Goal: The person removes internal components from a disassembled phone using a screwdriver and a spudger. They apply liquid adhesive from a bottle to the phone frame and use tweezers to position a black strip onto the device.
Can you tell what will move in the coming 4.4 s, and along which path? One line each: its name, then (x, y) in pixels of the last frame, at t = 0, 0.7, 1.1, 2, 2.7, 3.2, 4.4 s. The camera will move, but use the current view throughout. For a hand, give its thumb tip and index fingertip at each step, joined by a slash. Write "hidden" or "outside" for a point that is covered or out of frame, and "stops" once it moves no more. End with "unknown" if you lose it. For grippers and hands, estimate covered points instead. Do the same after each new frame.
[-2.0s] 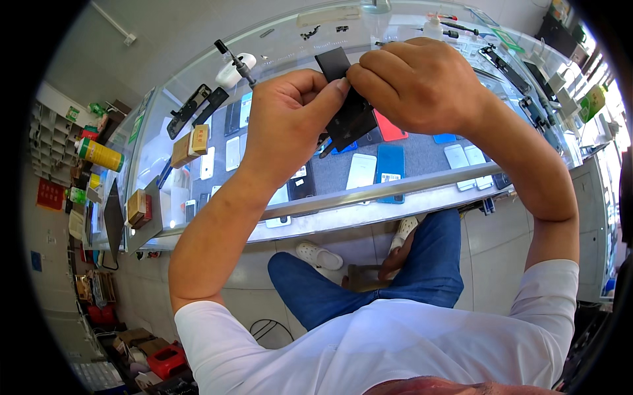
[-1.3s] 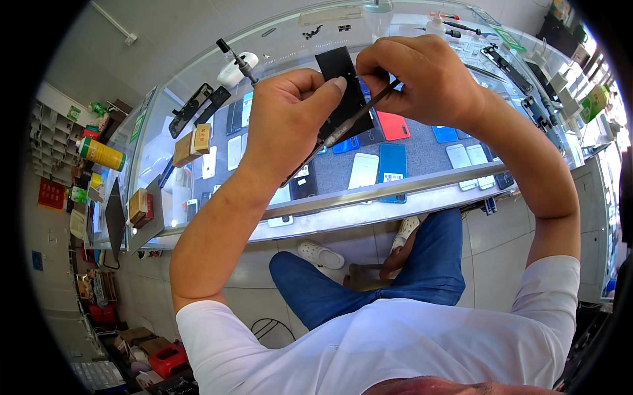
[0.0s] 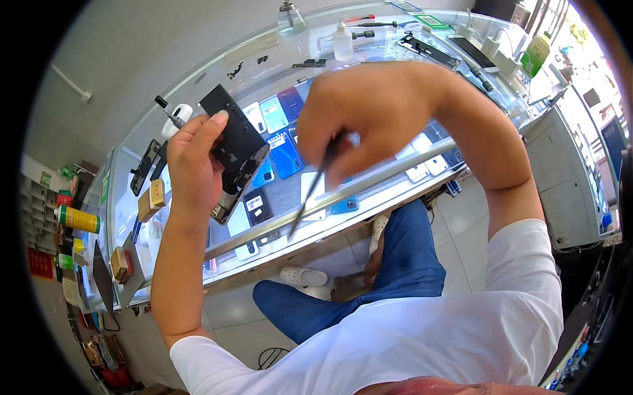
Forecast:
long black spudger: (315, 185) (399, 61) (398, 67) (396, 77) (396, 77) (396, 77) hidden
metal tweezers: (393, 64) (393, 64) (393, 64) (393, 64) (362, 0) (270, 48) (289, 71)
left hand: (218, 115)/(227, 125) (221, 119)/(230, 121) (223, 114)/(232, 115) (229, 118)/(231, 126) (236, 116)/(243, 132) (232, 116)/(241, 132) (230, 117)/(239, 131)
right hand: (338, 187)/(337, 163) (401, 64)/(402, 64) (401, 72)/(399, 71) (399, 47)/(397, 44) outside (316, 34)/(298, 36) (296, 68)/(294, 65)

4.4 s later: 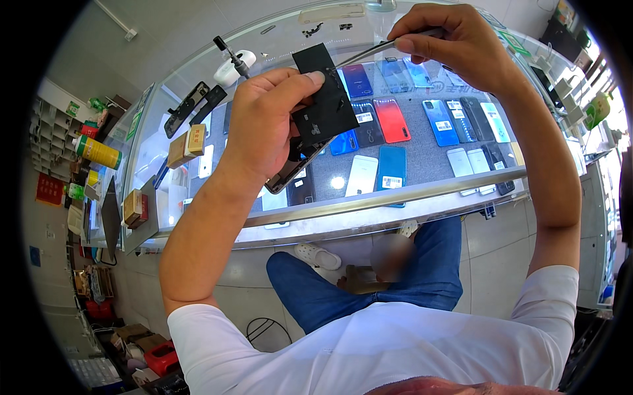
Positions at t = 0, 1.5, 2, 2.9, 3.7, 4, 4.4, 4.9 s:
metal tweezers: (386, 45) (381, 63) (382, 61) (382, 67) (374, 59) (377, 60) stops
left hand: (313, 74)/(319, 93) (319, 80)/(321, 95) (322, 78)/(323, 97) (326, 83)/(329, 101) (321, 75)/(324, 93) (320, 79)/(320, 96) stops
right hand: (400, 44)/(395, 41) (405, 72)/(390, 58) (394, 68)/(386, 57) (390, 73)/(388, 65) (385, 66)/(390, 58) (392, 61)/(390, 51) (388, 61)/(390, 55) (387, 67)/(388, 63)

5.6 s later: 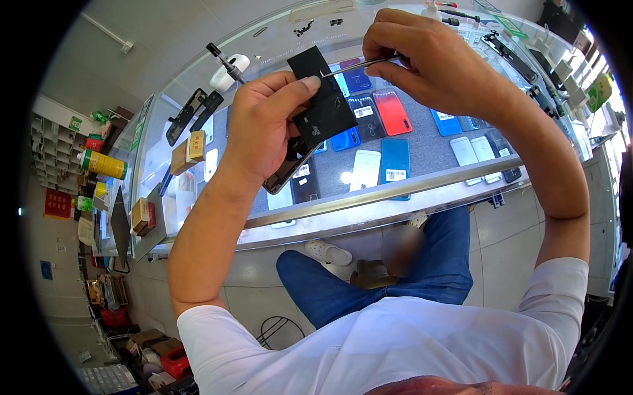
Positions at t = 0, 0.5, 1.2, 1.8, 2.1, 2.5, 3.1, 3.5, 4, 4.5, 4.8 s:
right hand: (376, 63)/(377, 60) (379, 64)/(376, 58) (378, 67)/(370, 58) (375, 60)/(374, 54) (374, 60)/(375, 51) (375, 57)/(373, 54) (371, 68)/(364, 59) (372, 67)/(369, 60) (371, 70)/(366, 62) (368, 70)/(365, 60) (370, 70)/(370, 60)

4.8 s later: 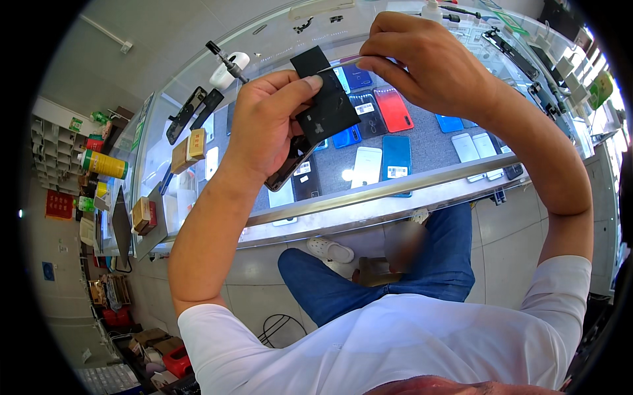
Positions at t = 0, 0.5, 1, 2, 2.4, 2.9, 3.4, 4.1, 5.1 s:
metal tweezers: (362, 59) (360, 57) (362, 56) (373, 68) (373, 65) (368, 68) (374, 68) (369, 76) (366, 69)
left hand: (314, 78)/(319, 92) (314, 80)/(317, 95) (312, 78)/(317, 90) (311, 76)/(315, 90) (310, 76)/(313, 90) (309, 78)/(313, 91) (307, 75)/(314, 85) (323, 86)/(323, 79) (314, 79)/(316, 80)
right hand: (371, 66)/(370, 56) (370, 63)/(373, 53) (373, 59)/(371, 51) (381, 69)/(377, 61) (382, 66)/(378, 59) (378, 68)/(378, 61) (385, 75)/(384, 64) (381, 82)/(388, 72) (386, 72)/(380, 63)

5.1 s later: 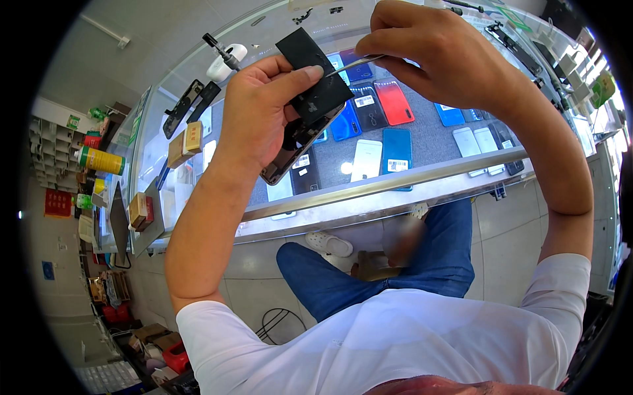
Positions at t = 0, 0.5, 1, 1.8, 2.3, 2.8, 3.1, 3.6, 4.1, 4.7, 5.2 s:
right hand: (389, 63)/(383, 53) (383, 63)/(385, 53) (383, 66)/(382, 56) (378, 58)/(374, 49) (374, 57)/(374, 47) (373, 60)/(373, 51) (371, 59)/(375, 52) (371, 62)/(375, 51) (373, 62)/(369, 48) stops

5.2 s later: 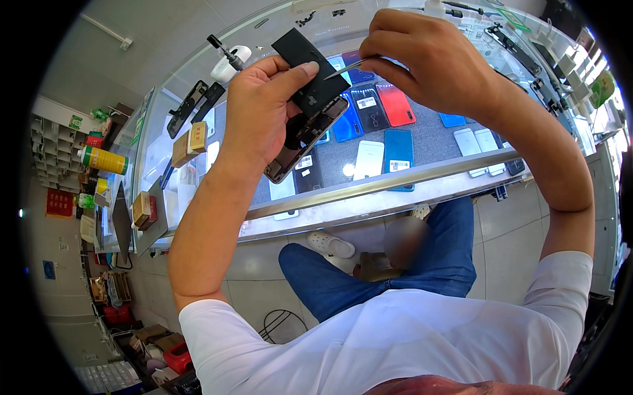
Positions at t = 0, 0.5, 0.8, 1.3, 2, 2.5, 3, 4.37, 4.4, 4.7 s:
metal tweezers: (364, 61) (372, 27) (364, 50) (365, 53) (364, 50) (363, 50) (363, 50) (371, 52) stops
left hand: (312, 65)/(314, 64) (314, 68)/(316, 66) (317, 70)/(319, 68) (318, 72)/(321, 70) (318, 71)/(321, 73) stops
right hand: (370, 65)/(370, 54) (380, 38)/(385, 26) (370, 53)/(374, 46) stops

